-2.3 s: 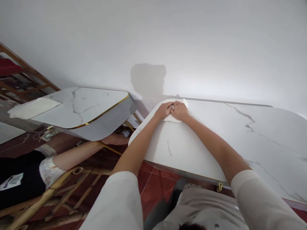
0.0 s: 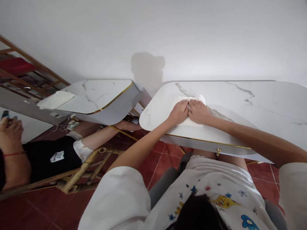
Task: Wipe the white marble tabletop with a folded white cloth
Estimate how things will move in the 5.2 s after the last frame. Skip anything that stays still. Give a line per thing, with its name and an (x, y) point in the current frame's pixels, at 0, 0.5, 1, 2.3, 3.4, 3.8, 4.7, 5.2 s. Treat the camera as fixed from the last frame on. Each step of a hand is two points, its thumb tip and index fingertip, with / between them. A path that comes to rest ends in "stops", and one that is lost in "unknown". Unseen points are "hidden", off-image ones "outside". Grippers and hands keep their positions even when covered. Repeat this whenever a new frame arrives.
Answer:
folded white cloth: (189, 111) (192, 89) (192, 84) (191, 122) (203, 87) (202, 84) (199, 113) (214, 124)
left hand: (187, 107)/(191, 103) (189, 86)/(193, 84) (189, 81)/(193, 79) (187, 119)/(191, 112) (201, 84)/(205, 82) (200, 81)/(204, 80) (196, 111)/(199, 105) (213, 122)/(214, 114)
right hand: (189, 110)/(188, 102) (191, 87)/(190, 84) (191, 81)/(191, 80) (189, 122)/(189, 111) (203, 85)/(203, 81) (203, 82)/(203, 81) (198, 113)/(200, 104) (216, 124)/(214, 112)

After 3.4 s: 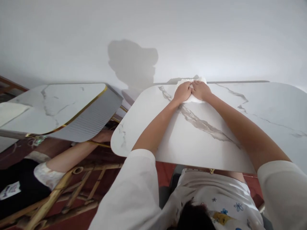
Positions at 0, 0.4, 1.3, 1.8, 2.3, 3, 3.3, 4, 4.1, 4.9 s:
folded white cloth: (192, 91) (191, 87) (188, 126) (206, 140) (207, 105) (203, 87) (203, 87) (201, 122) (202, 128) (220, 117)
left hand: (189, 88)/(194, 85) (188, 84)/(192, 82) (183, 125)/(188, 115) (204, 139)/(206, 127) (205, 102)/(208, 98) (201, 82)/(205, 82) (202, 84)/(205, 82) (200, 121)/(202, 111) (202, 128)/(202, 116) (220, 115)/(220, 106)
right hand: (192, 88)/(192, 83) (192, 85)/(192, 83) (187, 126)/(188, 114) (208, 141)/(205, 125) (209, 104)/(206, 95) (204, 83)/(204, 83) (205, 84)/(204, 81) (203, 122)/(201, 110) (204, 129)/(201, 116) (223, 116)/(217, 105)

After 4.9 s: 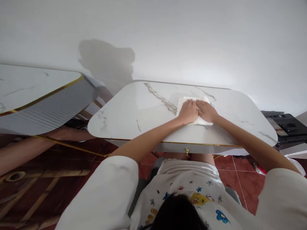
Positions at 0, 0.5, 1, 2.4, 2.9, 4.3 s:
folded white cloth: (195, 111) (194, 92) (195, 89) (210, 129) (208, 113) (204, 102)
left hand: (195, 108)/(196, 103) (194, 90)/(195, 88) (194, 86)/(195, 86) (211, 128)/(209, 116) (211, 111)/(209, 104) (204, 100)/(204, 97)
right hand: (197, 110)/(193, 102) (196, 91)/(193, 86) (196, 87)/(193, 85) (212, 128)/(206, 117) (213, 111)/(211, 107) (208, 99)/(207, 95)

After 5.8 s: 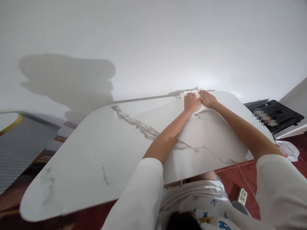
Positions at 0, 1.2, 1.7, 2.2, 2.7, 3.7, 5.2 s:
folded white cloth: (196, 101) (204, 114) (212, 138) (231, 141) (213, 109) (206, 103) (229, 123)
left hand: (197, 99)/(196, 96) (206, 111)/(204, 104) (215, 136)/(210, 123) (238, 138)/(227, 125) (213, 105)/(212, 101) (209, 99)/(207, 95) (236, 121)/(228, 111)
right hand: (200, 97)/(198, 93) (208, 108)/(206, 102) (218, 132)/(214, 121) (238, 135)/(232, 123) (217, 104)/(214, 98) (211, 98)/(209, 93) (235, 117)/(230, 109)

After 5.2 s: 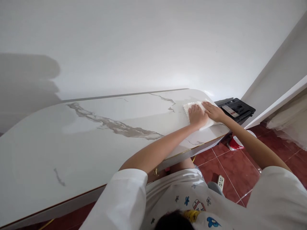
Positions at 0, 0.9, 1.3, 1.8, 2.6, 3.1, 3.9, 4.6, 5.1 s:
folded white cloth: (200, 115) (187, 95) (198, 98) (212, 111) (195, 136) (185, 139) outside (14, 148) (52, 117)
left hand: (204, 112)/(199, 105) (190, 91)/(186, 89) (201, 95)/(195, 91) (217, 109)/(210, 102) (195, 136)/(191, 123) (183, 139)/(182, 125) outside/(12, 174) (7, 140)/(28, 130) (46, 111)/(55, 114)
right hand: (205, 110)/(201, 104) (190, 91)/(188, 87) (202, 94)/(200, 90) (217, 108)/(215, 102) unknown

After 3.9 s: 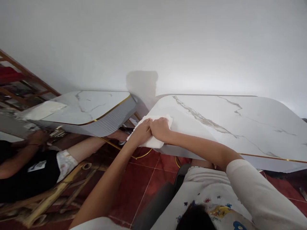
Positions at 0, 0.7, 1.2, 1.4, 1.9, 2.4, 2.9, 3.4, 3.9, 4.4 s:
folded white cloth: (152, 131) (156, 111) (166, 101) (166, 99) (161, 106) (148, 126) (161, 134) (174, 111) (178, 99) (179, 99)
left hand: (153, 126)/(157, 122) (157, 107)/(160, 105) (165, 98)/(167, 99) unknown
right hand: (153, 125)/(153, 125) (158, 105)/(159, 106) (168, 97)/(167, 97) (168, 95)/(168, 94) (161, 102)/(163, 99) (148, 120)/(151, 113) (163, 128)/(163, 120) (174, 106)/(174, 104) (178, 95)/(178, 94) (179, 95)/(179, 93)

